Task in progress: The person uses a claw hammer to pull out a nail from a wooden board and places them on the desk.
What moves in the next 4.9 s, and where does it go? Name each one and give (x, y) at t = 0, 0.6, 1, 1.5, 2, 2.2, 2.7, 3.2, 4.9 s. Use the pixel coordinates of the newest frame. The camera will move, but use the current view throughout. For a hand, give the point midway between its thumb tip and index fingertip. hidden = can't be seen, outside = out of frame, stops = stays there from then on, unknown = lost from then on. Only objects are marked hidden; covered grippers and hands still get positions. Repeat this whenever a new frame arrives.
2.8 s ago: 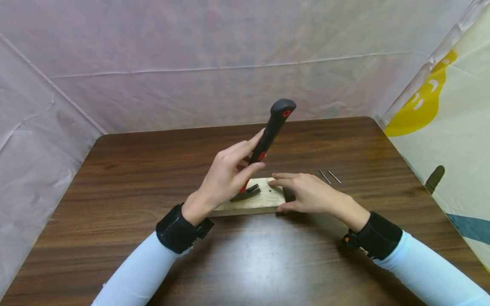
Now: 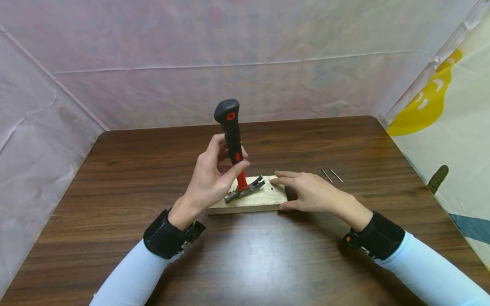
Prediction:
black and red claw hammer: (236, 154) (224, 155) (212, 156) (206, 156) (202, 154) (205, 154) (213, 154) (219, 153) (213, 151)
metal nail: (258, 184) (257, 183) (255, 183) (256, 183) (258, 180) (261, 181) (268, 172) (271, 171) hidden
left hand: (243, 153) (232, 154) (222, 153) (214, 154) (211, 150) (214, 150) (222, 150) (228, 150) (221, 148)
right hand: (273, 194) (270, 192) (266, 184) (264, 178) (261, 179) (260, 179) (259, 183) (264, 183) (318, 171)

